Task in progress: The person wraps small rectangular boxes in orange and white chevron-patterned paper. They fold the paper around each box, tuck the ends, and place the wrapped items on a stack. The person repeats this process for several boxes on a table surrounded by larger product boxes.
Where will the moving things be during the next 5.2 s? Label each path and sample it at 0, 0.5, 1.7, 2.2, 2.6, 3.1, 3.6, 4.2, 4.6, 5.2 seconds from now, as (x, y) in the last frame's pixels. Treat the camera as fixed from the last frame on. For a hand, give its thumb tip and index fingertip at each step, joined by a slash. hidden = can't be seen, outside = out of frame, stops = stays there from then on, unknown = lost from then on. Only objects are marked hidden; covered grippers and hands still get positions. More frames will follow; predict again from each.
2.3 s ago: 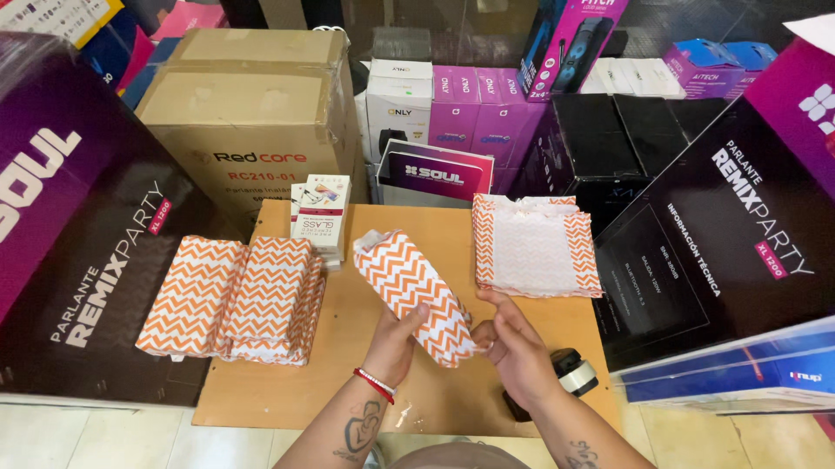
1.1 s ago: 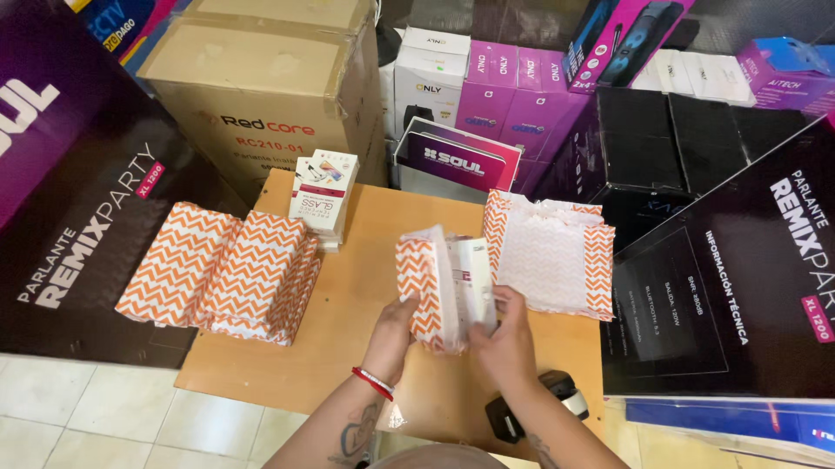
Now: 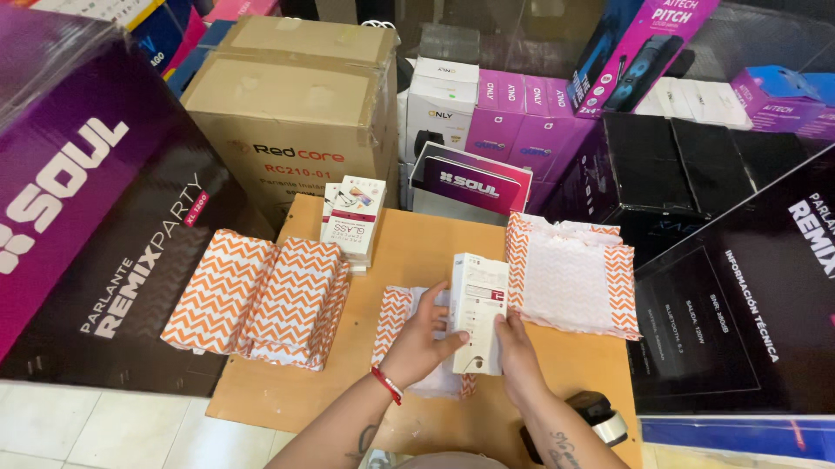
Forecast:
orange and white chevron wrapping paper: (407, 332) (422, 338) (456, 330) (534, 302) (573, 271) (567, 276) stops
white tempered glass box: (479, 314) (367, 162) (356, 205) (356, 205) (356, 205) (356, 205) (359, 200) (341, 200) (328, 199) (321, 201)
orange and white chevron wrapping paper: (295, 293) (295, 293) (295, 293) (295, 293) (295, 293) (295, 293) (295, 293) (295, 293) (295, 293) (306, 280)
left hand: (468, 337)/(448, 285) (360, 199)/(363, 185) (381, 294)/(388, 307) (460, 279)/(460, 281) (518, 266)/(501, 248) (505, 294)/(489, 269) (350, 204)/(331, 188) (328, 176)/(317, 207) (311, 181)/(295, 192) (288, 266)/(293, 240)
right hand: (499, 316)/(493, 304) (459, 350)/(464, 326) (523, 318)/(516, 312) (588, 321)/(593, 300) (621, 311)/(622, 299) (586, 291)/(591, 273) (408, 226)/(408, 228) (357, 184)/(339, 200) (343, 187)/(329, 203) (307, 295)/(334, 277)

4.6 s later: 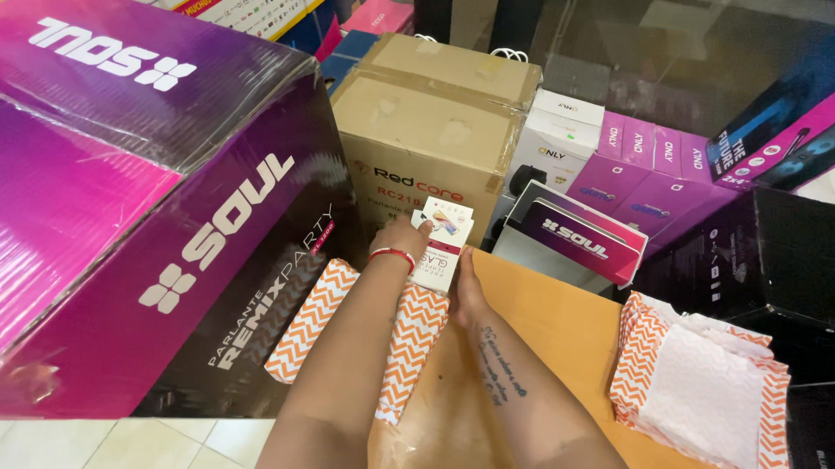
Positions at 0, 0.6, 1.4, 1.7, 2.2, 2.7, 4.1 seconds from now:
orange and white chevron wrapping paper: (412, 341) (415, 341) (554, 406) (598, 464) outside stops
left hand: (428, 221)/(406, 225) (397, 316)/(406, 288) (527, 449)/(508, 339) (530, 441)/(563, 396) (550, 453)/(601, 413) outside/(592, 400) (556, 444)/(609, 419)
right hand: (468, 240)/(442, 246) (408, 349)/(434, 330) (600, 420)/(581, 387) (631, 465)/(616, 439) outside/(652, 446) outside/(633, 464) outside

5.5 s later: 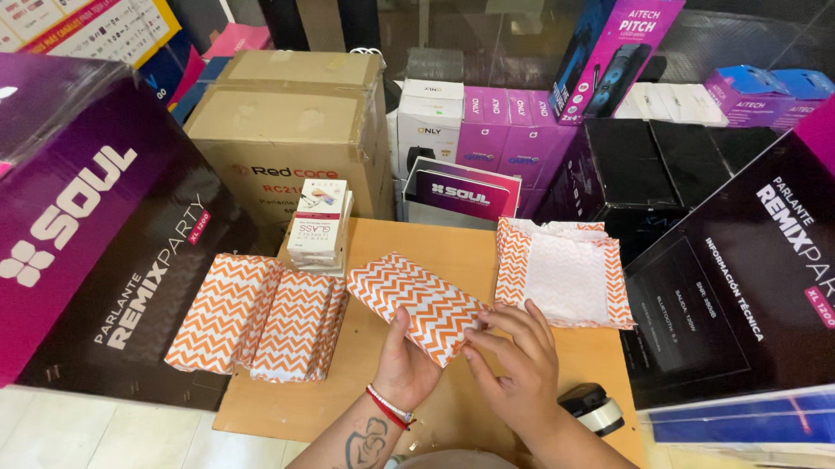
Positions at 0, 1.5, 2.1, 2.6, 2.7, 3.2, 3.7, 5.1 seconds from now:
left hand: (401, 309)/(439, 287) (421, 323)/(445, 301) (440, 327)/(431, 294) (445, 322)/(437, 292) (442, 321)/(437, 292) (434, 308)/(437, 283) (442, 305)/(437, 281) (434, 307)/(442, 281)
right hand: (467, 343)/(467, 334) (473, 359)/(480, 359) (495, 352)/(495, 333) (495, 349)/(495, 336) (494, 347)/(492, 333) (483, 337)/(486, 333) (489, 332)/(488, 326) (480, 334)/(483, 335)

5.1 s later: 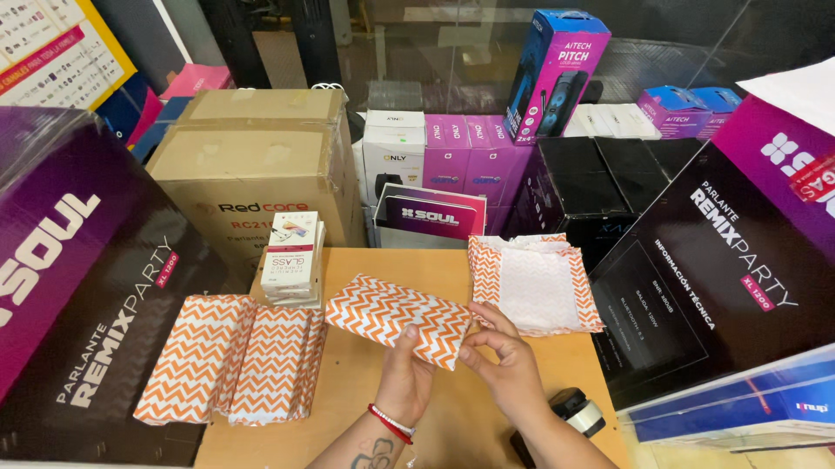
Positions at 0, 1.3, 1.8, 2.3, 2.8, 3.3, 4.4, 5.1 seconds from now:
orange and white chevron wrapping paper: (399, 319) (410, 314) (396, 300) (409, 318) (424, 344) (431, 335) (450, 353) (453, 357)
left hand: (413, 326)/(418, 301) (409, 321)/(428, 295) (379, 310)/(410, 288) (444, 376)/(443, 329) (454, 384)/(425, 306) (462, 387)/(455, 320) (421, 365)/(440, 299) (442, 331)/(446, 334)
right hand: (460, 349)/(462, 350) (469, 354)/(470, 353) (468, 387)/(469, 384) (448, 345)/(443, 326) (448, 341)/(449, 339) (460, 338)/(465, 340) (459, 352)/(469, 355) (457, 352)/(466, 355)

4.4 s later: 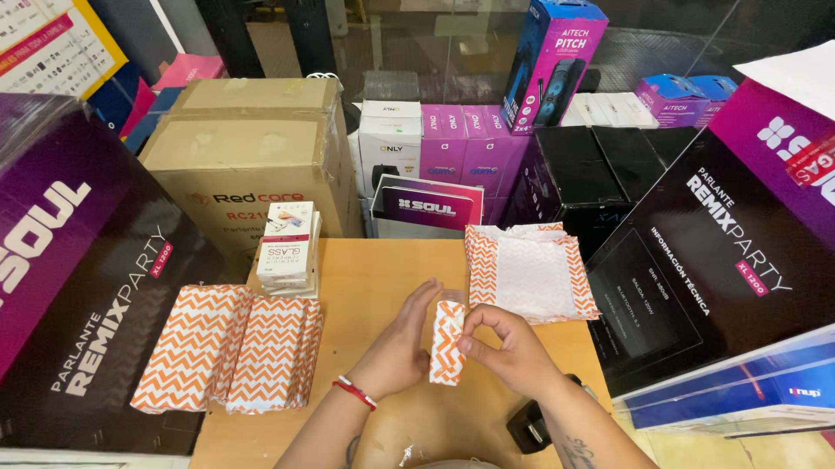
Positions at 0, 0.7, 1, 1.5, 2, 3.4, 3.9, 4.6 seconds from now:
white tempered glass box: hidden hidden hidden hidden hidden (407, 328) (401, 318) (384, 288)
left hand: (419, 354)/(438, 287) (440, 318)/(443, 321) (445, 320)/(448, 317) (446, 321)/(451, 328) (432, 317)/(435, 322) (417, 383)/(373, 313) (403, 355)/(363, 305) (358, 312)/(319, 286)
right hand: (457, 340)/(466, 342) (454, 340)/(464, 343) (459, 336)/(468, 342) (461, 335)/(471, 341) (463, 335)/(471, 340) (442, 384)/(444, 378) (441, 388)/(440, 385) (484, 406)/(480, 396)

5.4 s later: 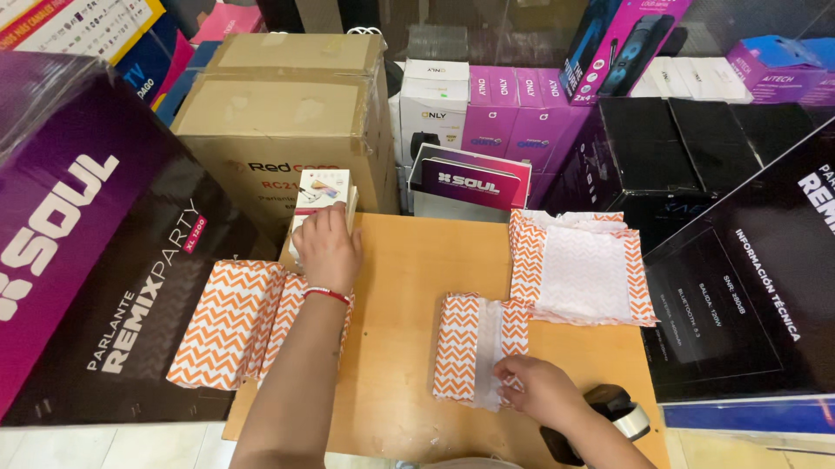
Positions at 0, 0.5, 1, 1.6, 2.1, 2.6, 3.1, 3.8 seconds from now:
orange and white chevron wrapping paper: (481, 349) (479, 351) (484, 352) (470, 345) (468, 328) (469, 318) (464, 317) (474, 318)
left hand: (357, 233)/(342, 209) (445, 314)/(452, 305) (453, 316)/(448, 340) (422, 334)/(407, 328) (421, 320)/(412, 308) (466, 385)/(470, 361) (466, 357)/(470, 350) (444, 337)/(450, 327)
right hand: (502, 391)/(498, 378) (493, 356)/(488, 351) (507, 351)/(509, 338) (528, 345)/(523, 334) (465, 411)/(460, 384) (476, 385)/(476, 378) (477, 379)/(482, 369) (487, 366)/(493, 363)

